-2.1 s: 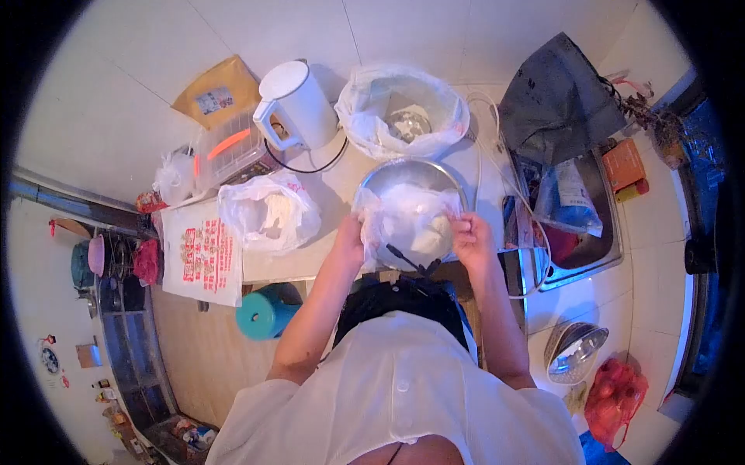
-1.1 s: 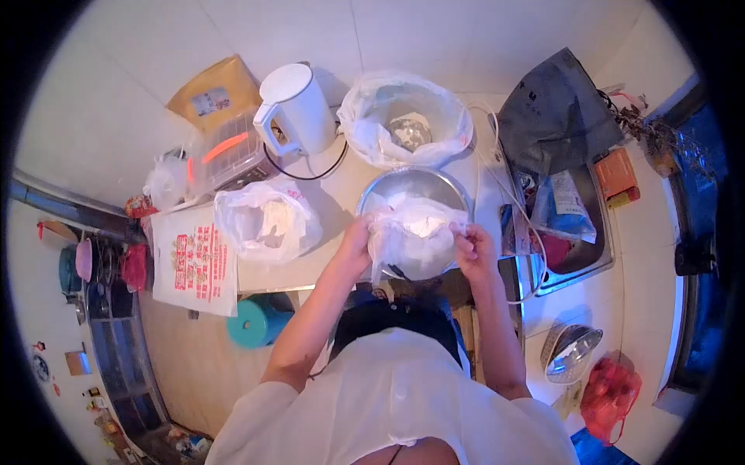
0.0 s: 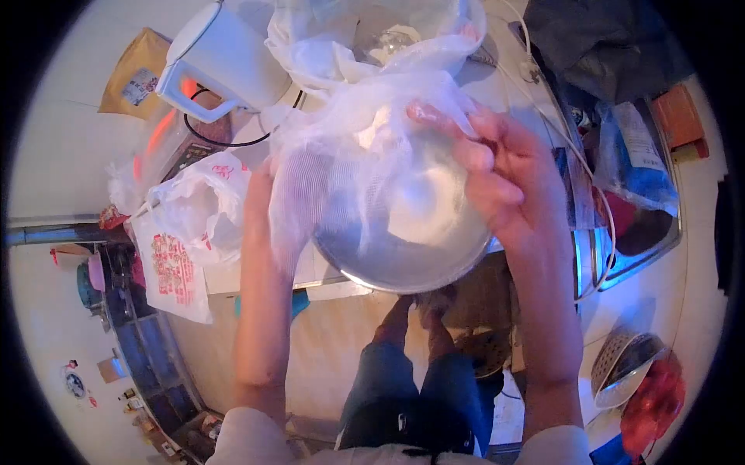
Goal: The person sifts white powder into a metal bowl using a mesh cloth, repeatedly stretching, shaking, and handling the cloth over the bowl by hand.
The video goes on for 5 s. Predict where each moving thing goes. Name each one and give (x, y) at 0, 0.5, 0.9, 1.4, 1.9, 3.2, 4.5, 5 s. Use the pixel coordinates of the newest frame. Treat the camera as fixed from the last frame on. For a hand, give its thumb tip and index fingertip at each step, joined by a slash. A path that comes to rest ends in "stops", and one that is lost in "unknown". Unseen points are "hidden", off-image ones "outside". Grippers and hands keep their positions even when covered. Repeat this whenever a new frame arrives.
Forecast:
white mesh cloth: (367, 145) (367, 147) (359, 159) (322, 149) (321, 127) (166, 114) (245, 146) (272, 148)
left hand: (312, 169)/(305, 145) (297, 177)/(305, 164) (281, 159)/(297, 149) (242, 138)/(253, 130) (218, 127)/(230, 109) (133, 104)/(151, 93) (227, 170)/(200, 140) (241, 168)/(217, 142)
right hand: (495, 117)/(464, 106) (500, 125)/(466, 112) (478, 115)/(440, 106) (434, 84)/(385, 82) (361, 203)/(358, 202) (182, 223)/(176, 210) (469, 151)/(457, 147) (438, 73)/(411, 75)

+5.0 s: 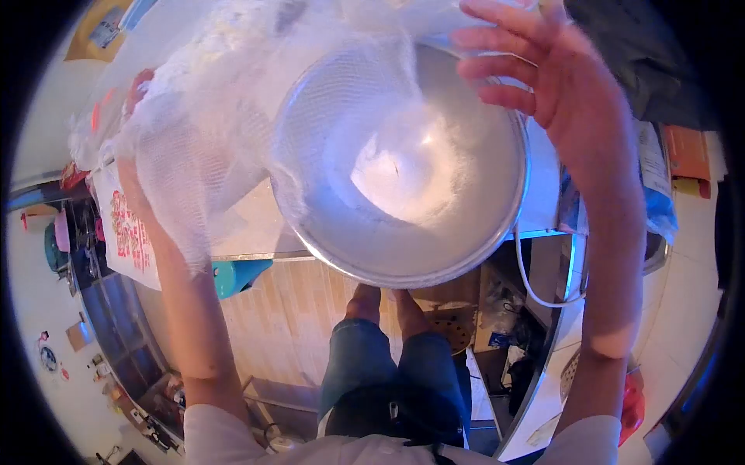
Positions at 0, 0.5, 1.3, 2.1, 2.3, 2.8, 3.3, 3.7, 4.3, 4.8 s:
white mesh cloth: (239, 87) (353, 93) (329, 119) (378, 74) (362, 45) (379, 90) (373, 88) (344, 88) (368, 84) (401, 147)
left hand: (192, 114)/(164, 77) (181, 33)/(213, 15) (185, 66)/(212, 41) (230, 56)/(264, 49) (241, 92)/(262, 62) (236, 85)/(252, 57) (224, 106)/(245, 65) (215, 99)/(237, 66) (266, 136)/(269, 114) (265, 125)/(288, 108)
right hand: (528, 19)/(482, 10) (532, 32)/(483, 27) (483, 144)/(465, 134) (522, 27)/(500, 22) (537, 27)/(490, 28) (580, 54)/(545, 29) (561, 63)/(530, 39) (556, 52)/(536, 51) (550, 82)/(553, 97) (546, 129)/(513, 104)

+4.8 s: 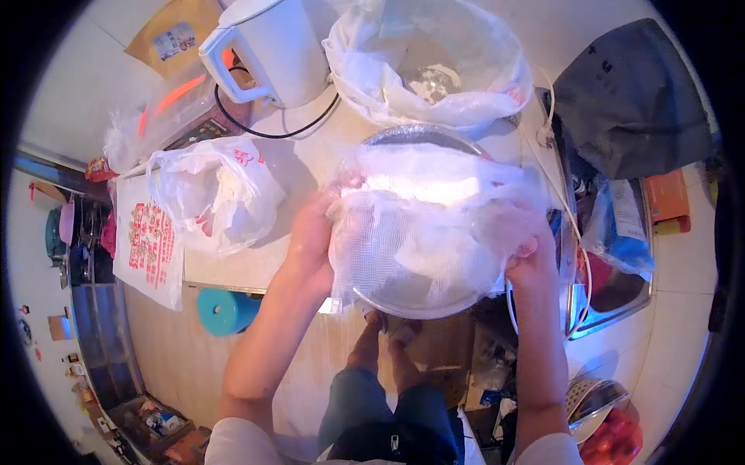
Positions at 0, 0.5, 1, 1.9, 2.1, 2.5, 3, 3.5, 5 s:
white mesh cloth: (433, 209) (426, 217) (424, 211) (425, 217) (421, 214) (428, 221) (434, 223) (433, 224) (364, 223)
left hand: (350, 182)/(366, 174) (366, 195)/(381, 182) (377, 196)/(382, 195) (349, 167)/(384, 180) (343, 165)/(377, 175) (359, 210)/(373, 187) (379, 213)/(387, 201) (378, 222)/(386, 214) (312, 232)/(377, 193)
right hand: (522, 198)/(502, 183) (500, 204)/(480, 186) (485, 195)/(474, 189) (504, 179)/(491, 175) (512, 194)/(498, 178) (514, 190)/(501, 184) (520, 193)/(507, 186) (526, 198)/(515, 187) (393, 215)/(380, 204)

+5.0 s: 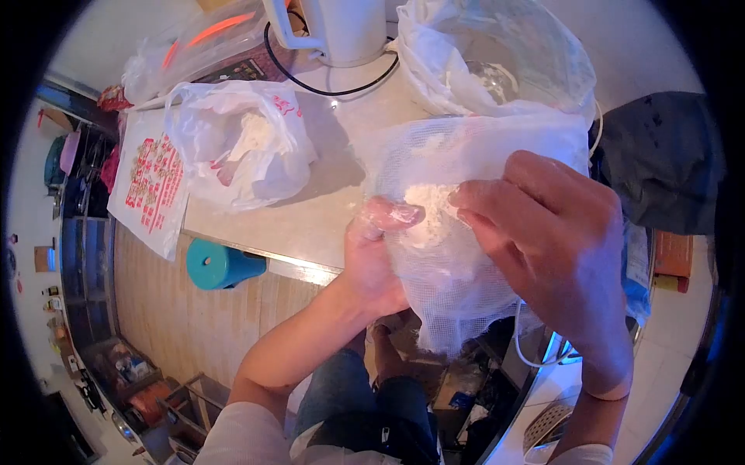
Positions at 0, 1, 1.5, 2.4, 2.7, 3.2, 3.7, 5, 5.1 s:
white mesh cloth: (454, 215) (454, 206) (451, 224) (454, 201) (469, 210) (484, 211) (499, 214) (526, 163) (531, 161)
left hand: (393, 212)/(470, 185) (383, 206)/(462, 172) (411, 211)/(437, 207) (326, 198)/(406, 158) (355, 200)/(432, 162) (370, 200)/(428, 162) (385, 196)/(430, 168) (422, 116)/(459, 101) (427, 115)/(466, 101)
right hand: (495, 216)/(493, 203) (515, 215)/(512, 207) (191, 97)/(196, 90) (606, 245)/(579, 171) (535, 300)/(528, 213) (640, 265)/(591, 198) (605, 185)/(591, 153) (600, 210)/(595, 193) (604, 208)/(599, 192)

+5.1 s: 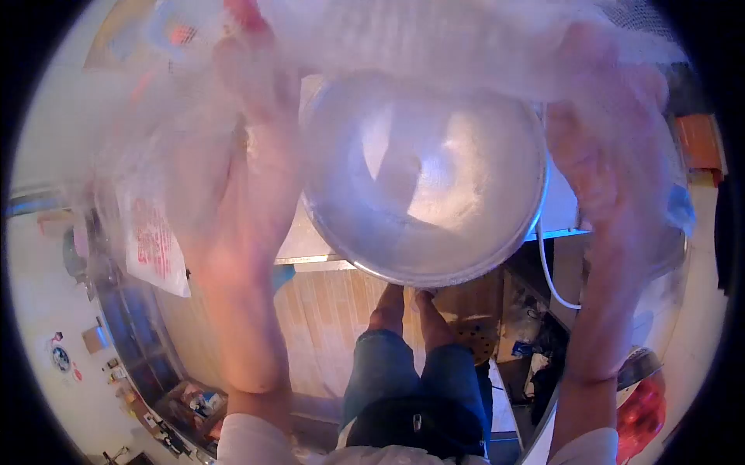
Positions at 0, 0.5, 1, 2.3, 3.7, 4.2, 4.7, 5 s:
white mesh cloth: (402, 41) (380, 53) (409, 107) (427, 97) (401, 142) (401, 172) (407, 176) (379, 171)
left hand: (232, 75)/(260, 30) (239, 103)/(266, 58) (221, 121)/(253, 75) (224, 108)/(269, 47) (282, 124)/(301, 109) (282, 139)/(335, 135) (304, 173)/(355, 150) (233, 141)/(300, 110)
right hand: (587, 74)/(566, 49) (554, 64)/(514, 45) (552, 72)/(498, 55) (581, 70)/(518, 29) (559, 90)/(525, 67) (517, 116)/(495, 128) (512, 114)/(485, 129) (511, 126)/(485, 129)

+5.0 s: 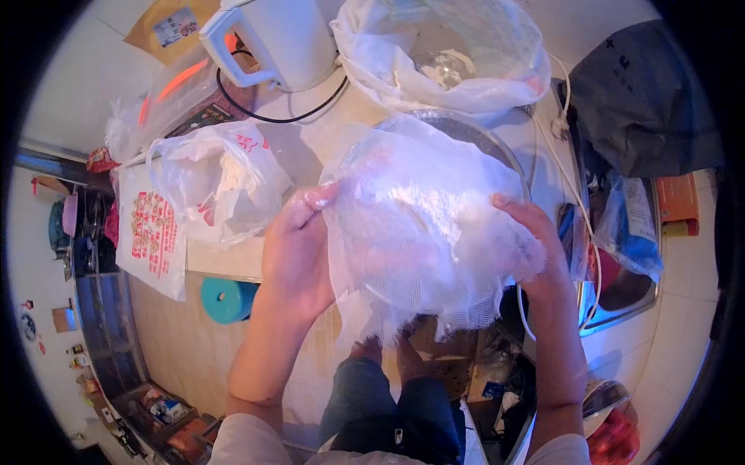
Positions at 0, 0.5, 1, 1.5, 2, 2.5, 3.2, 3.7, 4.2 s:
white mesh cloth: (425, 223) (426, 226) (423, 226) (435, 217) (432, 204) (444, 182) (436, 207) (441, 228) (445, 234)
left hand: (328, 180)/(379, 169) (379, 216)/(398, 217) (338, 205)/(362, 204) (349, 198)/(376, 192) (331, 189)/(355, 181) (346, 166)/(365, 150) (358, 173)/(374, 168) (379, 204)/(404, 205) (367, 195)/(418, 195)
right hand: (511, 201)/(493, 200) (477, 212)/(483, 167) (503, 184)/(487, 175) (523, 190)/(504, 178) (530, 178)/(501, 168) (557, 164)/(548, 172) (524, 192)/(506, 189) (512, 192)/(488, 194) (500, 191)/(494, 168)

